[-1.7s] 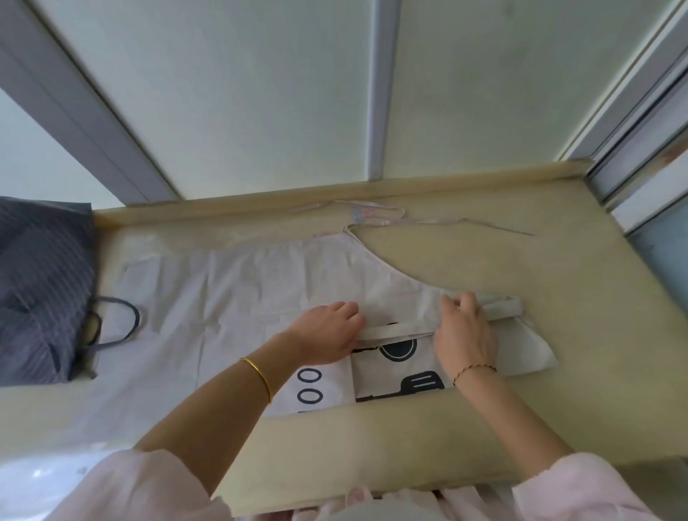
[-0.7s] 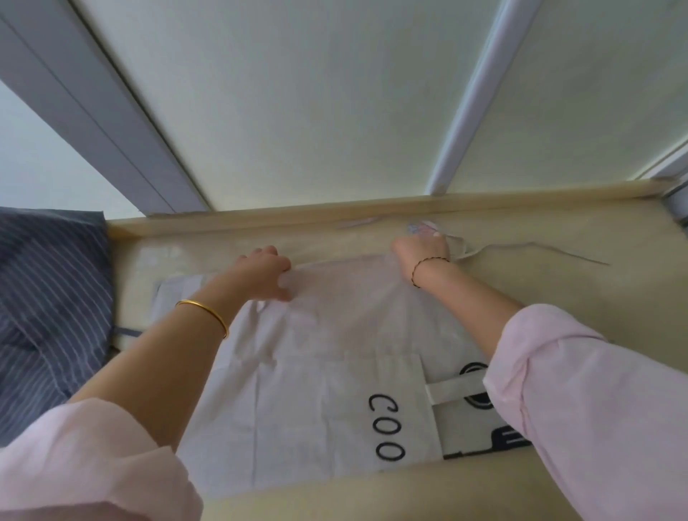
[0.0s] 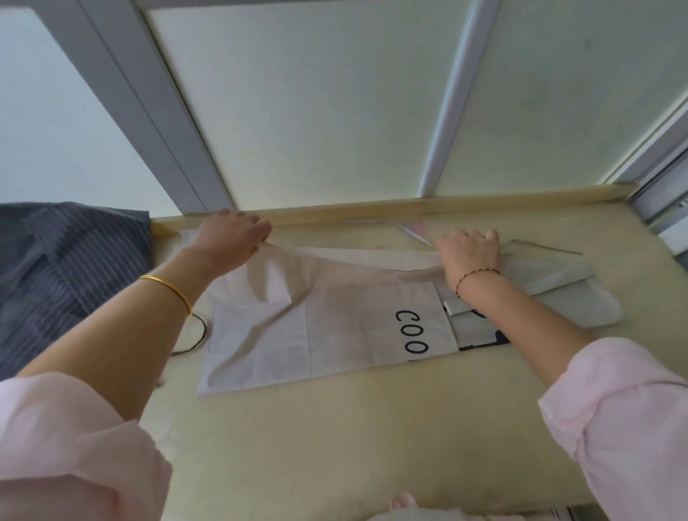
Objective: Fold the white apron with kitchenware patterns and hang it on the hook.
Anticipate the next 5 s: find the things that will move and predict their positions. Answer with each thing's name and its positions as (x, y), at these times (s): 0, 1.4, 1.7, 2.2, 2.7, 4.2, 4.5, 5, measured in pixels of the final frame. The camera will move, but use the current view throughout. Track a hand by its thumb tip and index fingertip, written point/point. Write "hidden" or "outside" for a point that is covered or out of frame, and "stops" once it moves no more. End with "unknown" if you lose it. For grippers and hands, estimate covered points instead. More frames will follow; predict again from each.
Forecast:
white apron with kitchenware patterns: (382, 312) (386, 303) (397, 298) (402, 298) (398, 298) (416, 297) (479, 292) (497, 302)
left hand: (258, 239)/(261, 235) (246, 360)/(235, 348) (379, 319)/(370, 290) (383, 319)/(390, 307) (382, 328)/(391, 318) (331, 244)/(327, 246) (492, 219)/(487, 228) (413, 281)/(407, 256)
right hand: (459, 247)/(443, 243) (432, 301)/(416, 289) (423, 325)/(435, 296) (461, 309)/(455, 281) (451, 391)/(473, 381) (332, 344)/(338, 301) (460, 294)/(457, 296) (548, 323)/(539, 323)

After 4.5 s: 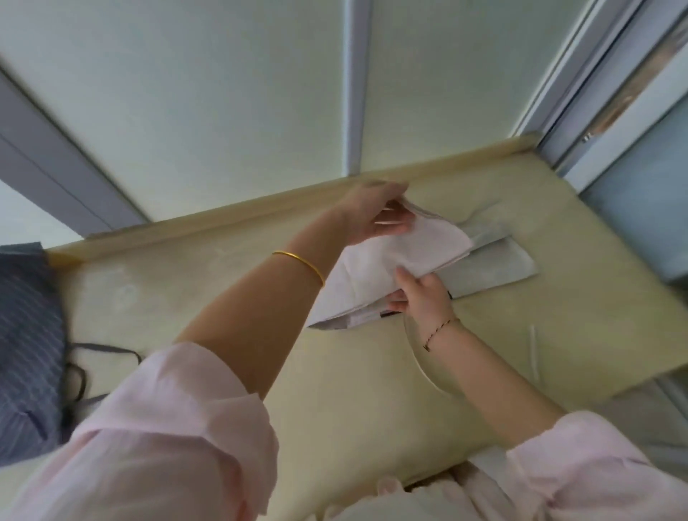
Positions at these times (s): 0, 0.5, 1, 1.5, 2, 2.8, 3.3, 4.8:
white apron with kitchenware patterns: (409, 263) (434, 268) (358, 284) (353, 278) (350, 280) (362, 284) (358, 274) (364, 321)
left hand: (408, 190)/(405, 199) (353, 263)/(344, 238) (286, 294)/(272, 286) (344, 282)/(339, 282) (336, 280)/(335, 276) (347, 306)/(368, 263) (373, 284)/(379, 262) (356, 439)/(349, 403)
right hand: (393, 268)/(390, 272) (481, 278)/(474, 279) (410, 267)/(406, 265) (386, 287)/(372, 282) (334, 347)/(348, 335) (455, 408)/(479, 388) (410, 276)/(416, 281) (403, 316)/(388, 314)

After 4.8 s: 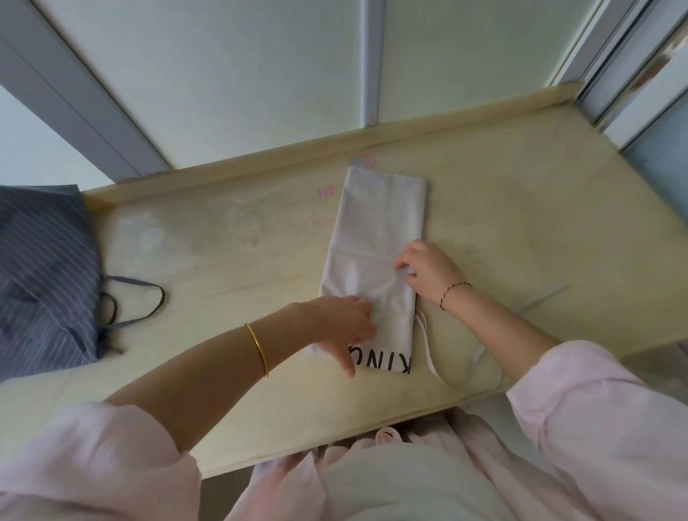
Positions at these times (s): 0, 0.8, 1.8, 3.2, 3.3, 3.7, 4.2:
white apron with kitchenware patterns: (371, 269) (373, 265) (367, 257) (351, 154) (348, 176) (368, 263) (359, 264)
left hand: (355, 374)/(351, 343) (362, 237)/(376, 246) (314, 229)/(315, 218) (319, 160)/(322, 153) (325, 200)/(327, 197) (342, 278)/(340, 275) (322, 256)/(320, 262)
right hand: (411, 267)/(397, 266) (414, 241)/(399, 260) (466, 206)/(463, 204) (381, 149)/(379, 144) (384, 192)/(379, 187) (391, 272)/(394, 258) (381, 237)/(398, 239)

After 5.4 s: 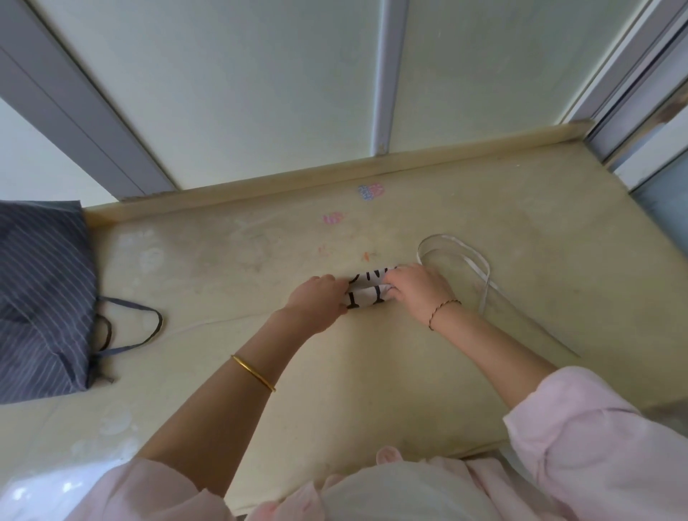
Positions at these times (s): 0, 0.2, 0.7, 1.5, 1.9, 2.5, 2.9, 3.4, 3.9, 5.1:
white apron with kitchenware patterns: (369, 289) (367, 301) (368, 298) (370, 305) (365, 297) (377, 247) (381, 226) (382, 219) (381, 187) (395, 301)
left hand: (346, 303)/(342, 289) (340, 296)/(333, 300) (340, 286)/(328, 282) (375, 285)/(378, 296) (367, 277)/(377, 284) (385, 223)/(400, 220) (384, 206)/(394, 202) (366, 215)/(372, 210) (356, 190)/(362, 192) (397, 248)/(384, 256)
right hand: (392, 285)/(391, 285) (392, 288)/(388, 287) (391, 285)/(391, 276) (387, 280)/(385, 275) (409, 255)/(395, 242) (400, 179)/(414, 180) (391, 209)/(396, 209) (395, 185)/(405, 199) (375, 256)/(375, 277) (403, 295)/(393, 282)

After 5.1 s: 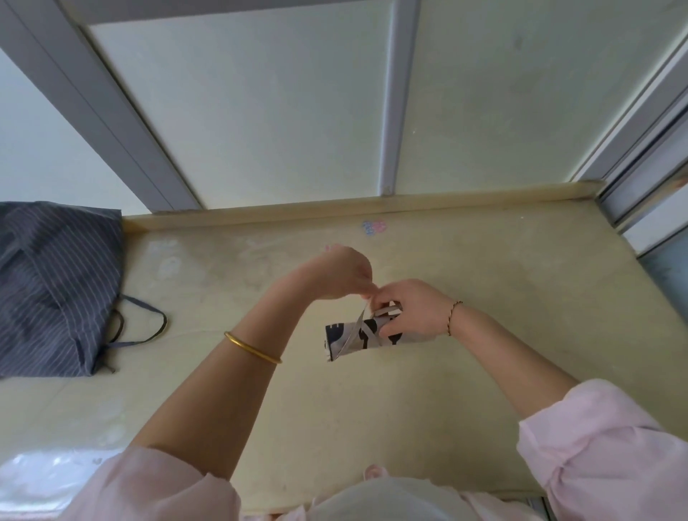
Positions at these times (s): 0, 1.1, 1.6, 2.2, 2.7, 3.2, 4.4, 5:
white apron with kitchenware patterns: (369, 335) (379, 351) (384, 350) (382, 353) (384, 352) (389, 352) (403, 350) (404, 349)
left hand: (375, 285)/(365, 291) (374, 318)/(391, 324) (393, 327)/(388, 330) (375, 307)/(388, 310) (374, 328)/(394, 324) (392, 313)/(395, 303) (393, 314)/(396, 317) (397, 307)/(393, 311)
right hand: (379, 330)/(371, 317) (374, 339)/(387, 344) (391, 307)/(388, 315) (403, 311)/(404, 315) (442, 287)/(448, 263) (395, 320)/(387, 316) (450, 299)/(442, 294) (427, 326)/(429, 333)

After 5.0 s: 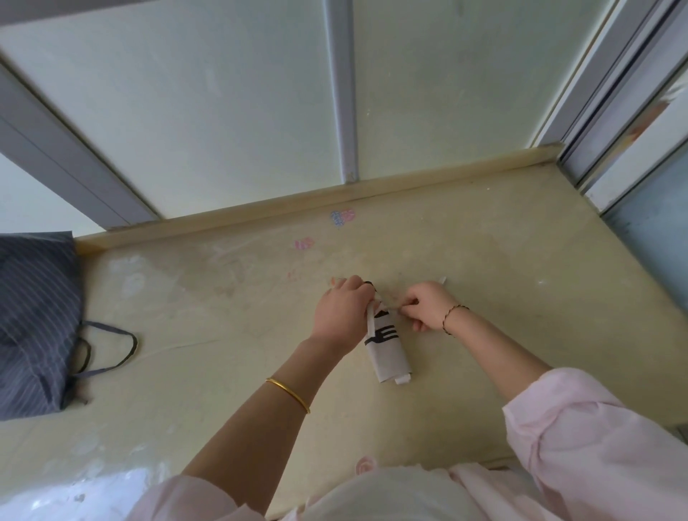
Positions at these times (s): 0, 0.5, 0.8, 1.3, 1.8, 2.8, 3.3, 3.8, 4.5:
white apron with kitchenware patterns: (384, 336) (386, 337) (385, 338) (381, 338) (383, 337) (382, 320) (355, 220) outside outside
left hand: (371, 296)/(368, 300) (395, 303)/(395, 311) (396, 302)/(392, 310) (383, 291)/(380, 297) (383, 306)/(382, 295) (356, 299)/(357, 303) (335, 189)/(317, 185) outside unknown
right hand: (405, 310)/(407, 317) (422, 303)/(419, 306) (408, 284)/(399, 272) (386, 307)/(393, 298) (395, 299)/(388, 303) (414, 305)/(420, 295) (359, 197)/(347, 213) outside unknown

